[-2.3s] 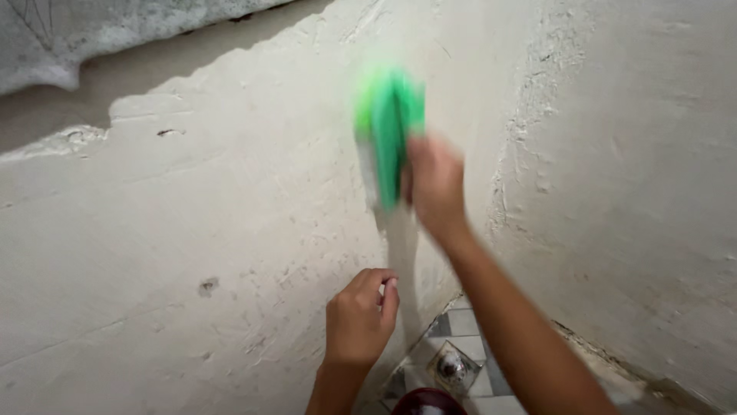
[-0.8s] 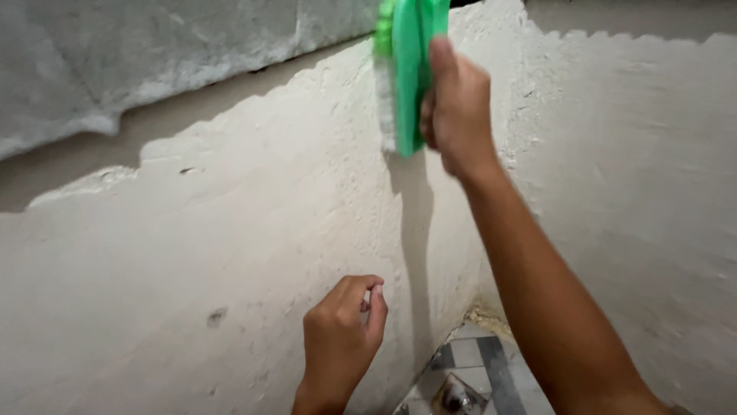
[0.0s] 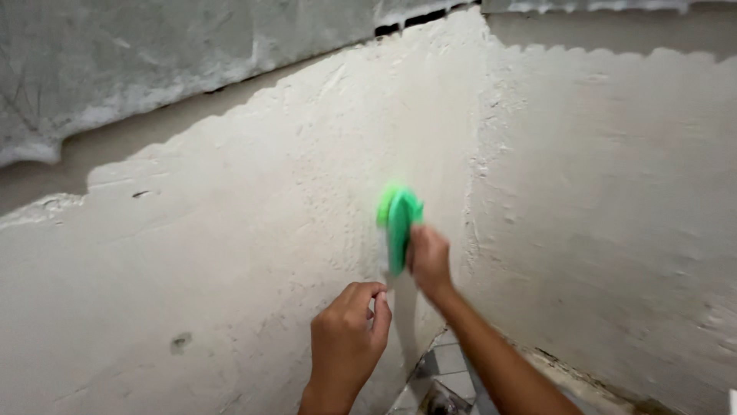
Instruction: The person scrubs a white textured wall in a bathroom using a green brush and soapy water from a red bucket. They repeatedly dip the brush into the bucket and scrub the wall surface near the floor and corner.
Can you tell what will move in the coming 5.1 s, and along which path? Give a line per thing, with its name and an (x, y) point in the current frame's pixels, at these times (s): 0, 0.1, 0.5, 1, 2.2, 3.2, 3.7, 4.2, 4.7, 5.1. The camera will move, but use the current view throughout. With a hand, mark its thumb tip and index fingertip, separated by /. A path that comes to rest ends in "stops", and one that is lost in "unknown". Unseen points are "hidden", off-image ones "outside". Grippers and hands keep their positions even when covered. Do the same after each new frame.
green scrub brush: (398, 228) (398, 233) (404, 169) (423, 171) (423, 292) (432, 264) (439, 273) (448, 298) (455, 322) (437, 321)
left hand: (382, 296)/(381, 291) (382, 295)/(381, 291) (384, 292)/(383, 287) (381, 315)/(381, 309) (408, 336)/(406, 331) (430, 345)/(430, 341) (426, 345)/(427, 341) (442, 358)/(441, 355) (467, 316)/(461, 318) (433, 360)/(432, 359)
right hand: (418, 222)/(408, 243) (419, 217)/(411, 238) (426, 158)/(414, 188) (449, 172)/(439, 196) (437, 297)/(432, 308) (452, 279)/(444, 293) (459, 276)/(448, 292) (466, 293)/(455, 307) (460, 317)/(451, 312) (453, 315)/(445, 326)

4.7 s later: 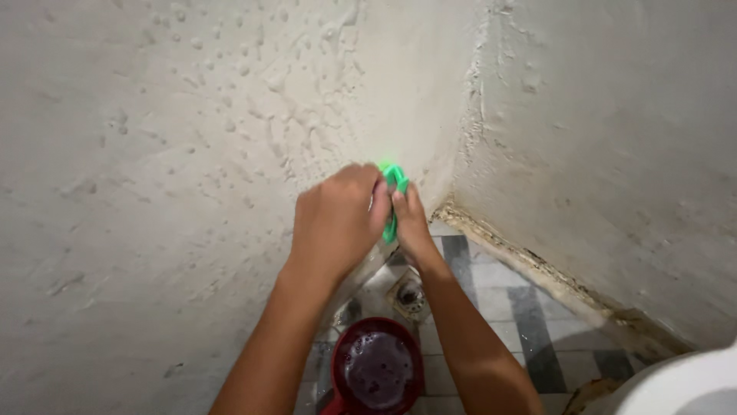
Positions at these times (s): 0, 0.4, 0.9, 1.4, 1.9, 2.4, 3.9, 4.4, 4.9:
green scrub brush: (393, 194) (375, 191) (371, 168) (358, 168) (349, 180) (338, 205) (392, 243) (375, 272) (372, 250)
left hand: (382, 187)/(374, 189) (338, 244)/(338, 242) (342, 251)/(342, 247) (344, 248)/(342, 245) (335, 247)/(332, 248) (325, 231)/(322, 235) (374, 270)/(371, 272) (350, 275)/(353, 278) (347, 274)/(348, 279)
right hand: (399, 188)/(389, 181) (396, 185)/(386, 198) (391, 171)/(384, 186) (376, 171)/(372, 190) (369, 190)/(362, 208) (359, 211)/(348, 223) (407, 229)/(401, 239) (391, 253)/(383, 263) (386, 240)/(380, 250)

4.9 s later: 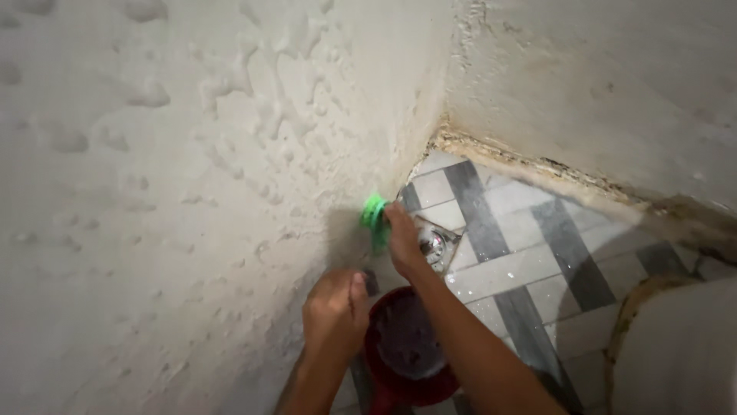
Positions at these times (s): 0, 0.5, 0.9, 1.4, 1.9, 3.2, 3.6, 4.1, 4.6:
green scrub brush: (375, 221) (368, 234) (368, 202) (358, 200) (385, 208) (496, 270) (508, 238) (528, 251) (397, 150)
red bucket with long handle: (410, 346) (410, 346) (410, 346) (410, 346) (410, 346) (515, 268) (533, 250) stops
left hand: (357, 277)/(360, 279) (353, 283)/(356, 285) (355, 282)/(356, 285) (353, 284)/(353, 287) (364, 293)/(357, 291) (476, 254)/(489, 224) (490, 251)/(502, 246) (426, 260)/(436, 252) (366, 249)/(373, 241)
right hand: (389, 205)/(384, 218) (378, 231)/(373, 234) (385, 205)/(381, 216) (378, 205)/(375, 214) (396, 201)/(392, 201) (494, 270)/(499, 261) (496, 250)/(507, 241) (518, 256)/(518, 249) (403, 163)/(404, 169)

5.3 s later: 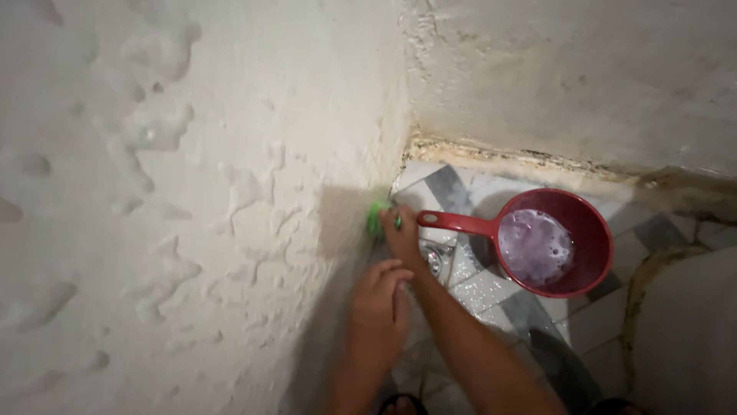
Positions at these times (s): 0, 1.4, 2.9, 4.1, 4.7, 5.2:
green scrub brush: (380, 220) (380, 174) (373, 242) (390, 213) (378, 201) (383, 208)
left hand: (398, 289)/(404, 277) (378, 285)/(380, 272) (361, 304)/(371, 294) (370, 304)/(378, 301) (384, 300)/(387, 296) (393, 291)/(395, 281)
right hand: (383, 208)/(390, 217) (389, 157)/(385, 163) (379, 224)/(378, 230) (398, 203)/(392, 206) (381, 182)/(383, 193) (385, 184)/(382, 193)

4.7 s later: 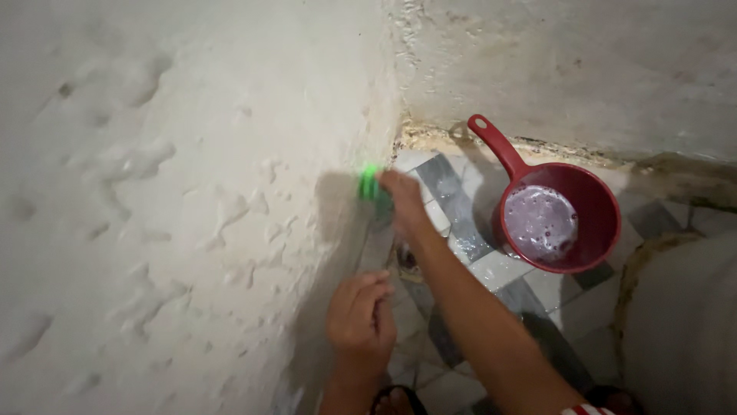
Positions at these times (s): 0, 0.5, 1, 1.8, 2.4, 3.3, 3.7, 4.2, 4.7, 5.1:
green scrub brush: (373, 193) (378, 199) (384, 190) (374, 120) (367, 91) (384, 129) (385, 169) (376, 153) (362, 168) (452, 204)
left hand: (378, 292)/(381, 289) (387, 283)/(389, 274) (391, 283)/(395, 273) (392, 278)/(394, 271) (399, 261)/(403, 251) (397, 239)/(401, 231) (396, 242)/(402, 231) (383, 245)/(399, 240) (391, 260)/(410, 256) (401, 265)/(412, 258)
right hand: (376, 173)/(377, 184) (380, 175)/(378, 184) (391, 161)/(382, 170) (383, 114)/(383, 128) (374, 78)/(375, 98) (385, 110)/(385, 124) (390, 138)/(389, 151) (379, 141)/(376, 149) (363, 166)/(371, 181) (462, 208)/(455, 208)

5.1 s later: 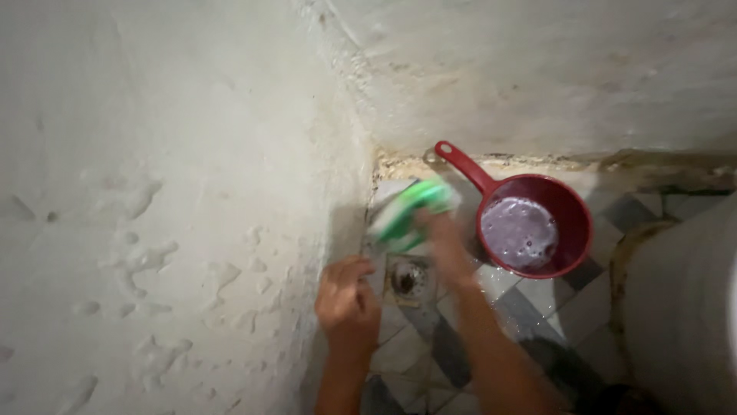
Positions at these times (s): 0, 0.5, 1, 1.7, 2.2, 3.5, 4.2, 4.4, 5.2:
green scrub brush: (410, 214) (523, 217) (498, 231) (512, 233) (350, 107) (330, 129) (348, 176) (323, 172) (341, 211)
left hand: (356, 276)/(365, 267) (430, 279)/(435, 270) (419, 290)/(422, 276) (405, 280)/(409, 269) (358, 247)/(357, 226) (359, 256)/(359, 236) (359, 261)/(361, 246) (359, 261)/(360, 245) (350, 276)/(352, 269)
right hand: (419, 216)/(414, 218) (522, 200)/(525, 202) (480, 226)/(486, 232) (490, 233)/(494, 231) (353, 106)/(355, 110) (340, 120)/(354, 112) (352, 154)/(345, 161) (335, 168)/(339, 172) (349, 202)/(346, 205)

